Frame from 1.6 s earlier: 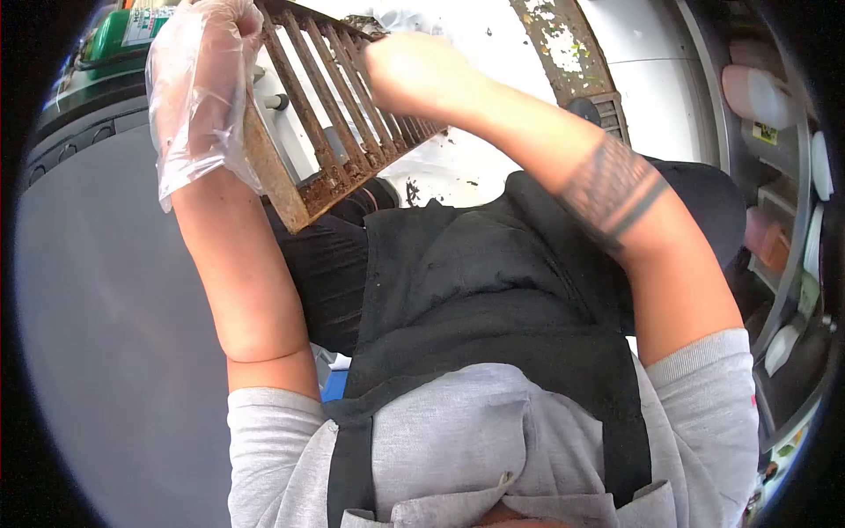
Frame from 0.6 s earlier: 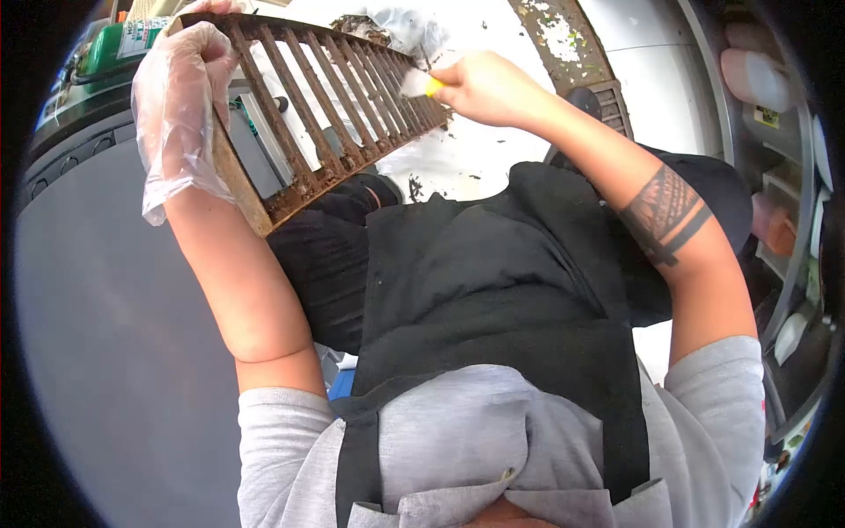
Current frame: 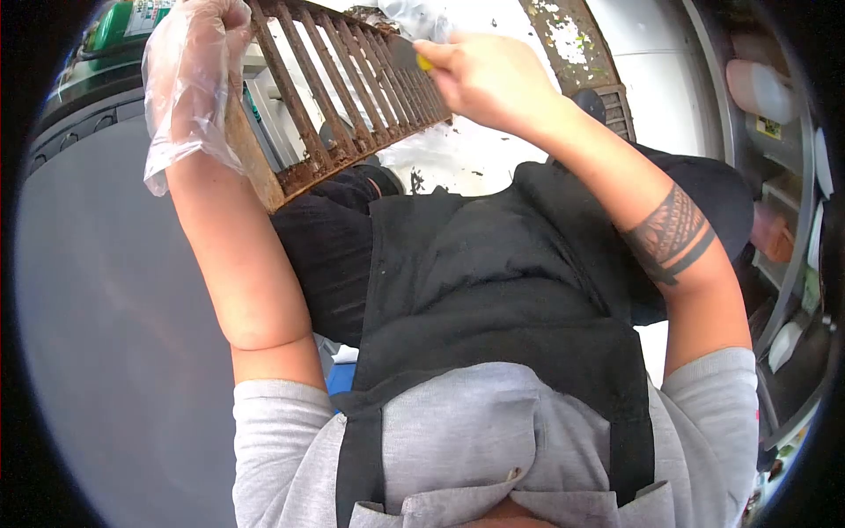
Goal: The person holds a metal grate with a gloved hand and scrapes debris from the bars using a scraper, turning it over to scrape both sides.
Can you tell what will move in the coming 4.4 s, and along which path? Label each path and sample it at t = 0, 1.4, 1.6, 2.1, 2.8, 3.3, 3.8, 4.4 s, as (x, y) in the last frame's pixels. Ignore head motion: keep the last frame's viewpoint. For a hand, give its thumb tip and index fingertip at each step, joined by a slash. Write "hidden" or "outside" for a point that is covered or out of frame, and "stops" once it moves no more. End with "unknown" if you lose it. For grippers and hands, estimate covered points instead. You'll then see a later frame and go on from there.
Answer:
yellow-handled scraper: (421, 61) (429, 118) (432, 118) (434, 112) (409, 77) (406, 77) (386, 42) (455, 94)
left hand: (236, 6)/outside (239, 11)/outside (247, 10)/outside (241, 21)/(248, 17) (240, 11)/outside outside (222, 25)/(242, 4) (218, 34)/outside
right hand: (437, 71)/(427, 54) (447, 121)/(456, 121) (447, 124)/(450, 115) (445, 117)/(450, 111) (422, 90)/(431, 90) (422, 86)/(430, 85) (400, 43)/(404, 41) (463, 99)/(455, 85)

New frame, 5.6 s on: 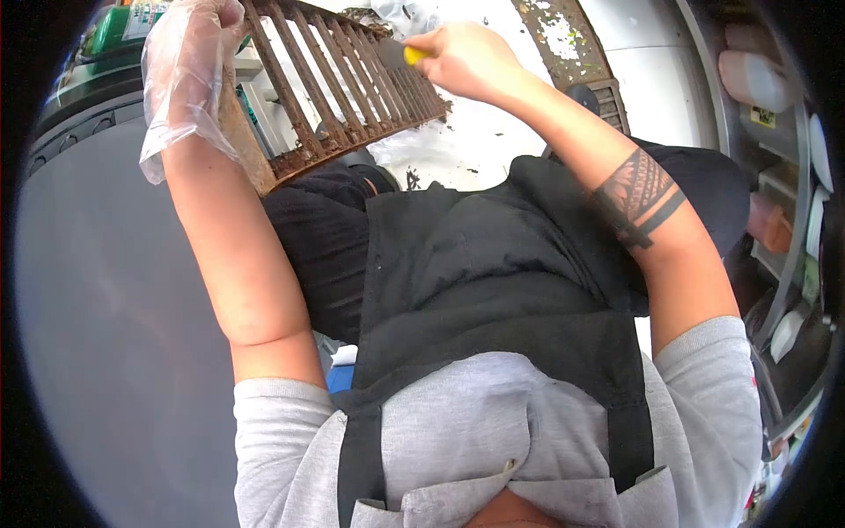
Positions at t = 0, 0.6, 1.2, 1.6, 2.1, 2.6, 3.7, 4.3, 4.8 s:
rusty metal grate: (337, 79) (335, 82) (337, 82) (327, 85) (327, 84) (325, 83) (316, 74) (326, 80) (321, 84)
yellow-handled scraper: (411, 55) (449, 103) (417, 101) (411, 82) (406, 73) (429, 70) (395, 60) (442, 97) (436, 109)
left hand: (235, 5)/outside (243, 3)/outside outside (237, 1)/outside (235, 7)/outside (233, 8)/outside (233, 11)/outside (233, 11)/outside (228, 18)/outside
right hand: (422, 63)/(414, 43) (457, 109)/(457, 99) (432, 111)/(436, 104) (426, 86)/(427, 85) (421, 82)/(423, 77) (439, 71)/(443, 78) (407, 60)/(412, 60) (448, 102)/(446, 92) (440, 112)/(443, 105)

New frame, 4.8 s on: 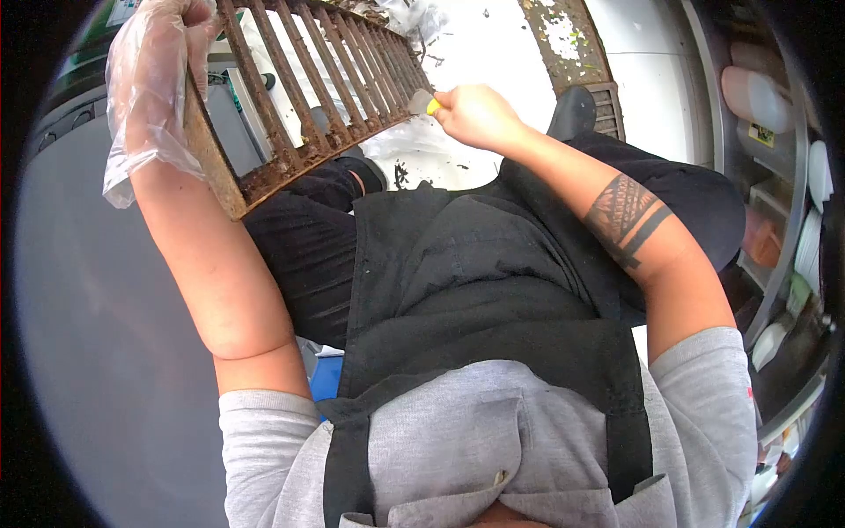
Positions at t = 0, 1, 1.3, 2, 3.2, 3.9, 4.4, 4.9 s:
yellow-handled scraper: (432, 106) (396, 74) (392, 50) (401, 61) (411, 28) (411, 53) (414, 61) (446, 59)
left hand: (207, 6)/outside (204, 3)/outside (193, 7)/outside (192, 16)/outside outside outside outside outside
right hand: (436, 109)/(438, 102) (411, 84)/(414, 81) (414, 71)/(417, 69) (414, 64)/(422, 64) (433, 37)/(431, 33) (420, 58)/(418, 51) (422, 65)/(422, 61) (452, 54)/(465, 50)

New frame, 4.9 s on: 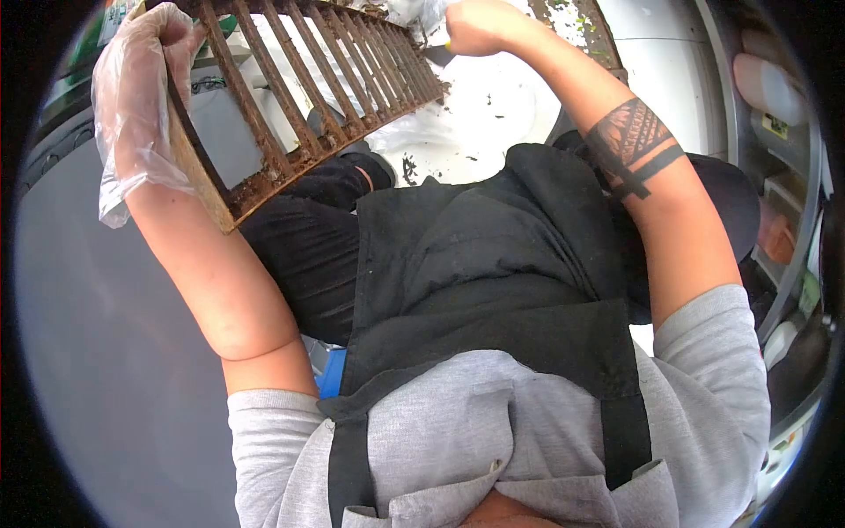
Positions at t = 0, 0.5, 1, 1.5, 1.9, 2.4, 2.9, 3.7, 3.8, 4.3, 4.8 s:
rusty metal grate: (297, 90) (300, 84) (294, 84) (298, 76) (292, 76) (285, 86) (280, 86) (281, 83) (279, 83) (269, 74) (277, 73)
yellow-handled scraper: (446, 50) (439, 64) (436, 68) (423, 88) (427, 95) (438, 86) (413, 92) (420, 100) (419, 100) (406, 90) (406, 95)
left hand: (189, 16)/outside (173, 25)/(182, 35) (164, 44)/(181, 2) (167, 30)/outside (163, 32)/outside (158, 38)/outside (162, 39)/(174, 13) (162, 31)/outside (164, 30)/outside (170, 23)/outside (187, 8)/outside
right hand: (452, 45)/(466, 40) (453, 61)/(459, 60) (447, 72)/(439, 67) (437, 85)/(440, 82) (437, 91)/(427, 95) (446, 82)/(445, 96) (430, 93)/(434, 87) (425, 95)/(424, 107) (427, 96)/(428, 109) (416, 87)/(422, 93) (415, 96)/(425, 107)

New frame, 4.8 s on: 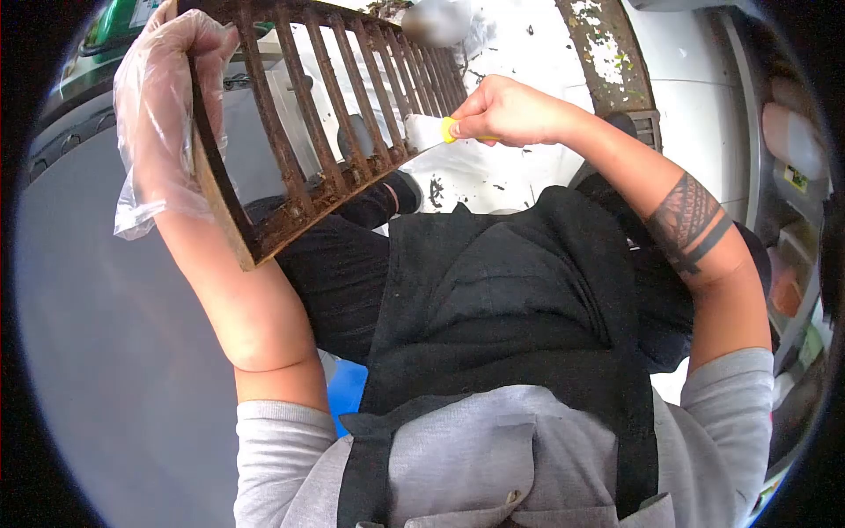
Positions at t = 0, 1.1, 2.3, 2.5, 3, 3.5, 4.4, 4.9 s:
rusty metal grate: (323, 108) (327, 106) (331, 96) (335, 93) (322, 105) (320, 100) (325, 92) (326, 102)
yellow-handled scraper: (446, 129) (437, 138) (460, 130) (461, 133) (444, 125) (446, 128) (465, 114) (462, 125)
left hand: (225, 20)/outside (210, 19)/outside (216, 16)/outside (222, 6)/outside (201, 25)/outside (200, 19)/outside (228, 14)/outside (202, 27)/outside
right hand: (456, 133)/(463, 144) (449, 144)/(466, 142) (470, 129)/(477, 144) (472, 133)/(482, 148) (455, 129)/(461, 121) (458, 128)/(480, 145) (469, 116)/(476, 121) (469, 124)/(476, 124)

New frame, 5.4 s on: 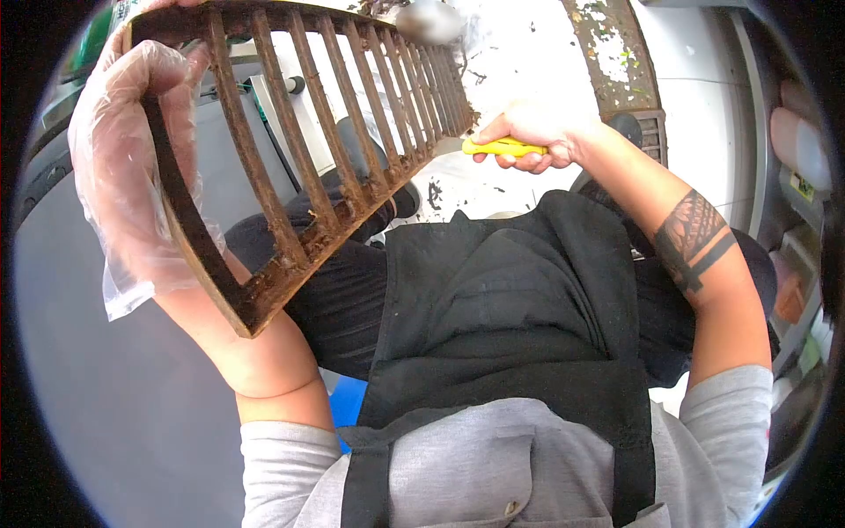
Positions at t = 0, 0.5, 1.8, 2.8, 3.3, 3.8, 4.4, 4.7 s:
rusty metal grate: (309, 135) (305, 138) (306, 139) (299, 145) (297, 145) (303, 147) (312, 165) (310, 163)
yellow-handled scraper: (473, 147) (461, 146) (441, 139) (457, 163) (480, 105) (467, 140) (449, 105) (439, 90)
left hand: (157, 69)/(179, 2) (153, 76)/(172, 8) (154, 77)/(172, 11) (156, 63)/(184, 1) (150, 67)/(172, 26) (175, 67)/(177, 79) (175, 76)/(184, 61) (176, 65)/(188, 48)
right hand: (478, 145)/(484, 161) (473, 143)/(488, 161) (451, 139)/(458, 135) (463, 154)/(454, 181) (487, 107)/(490, 111) (468, 144)/(477, 151) (455, 117)/(460, 123) (448, 99)/(454, 107)

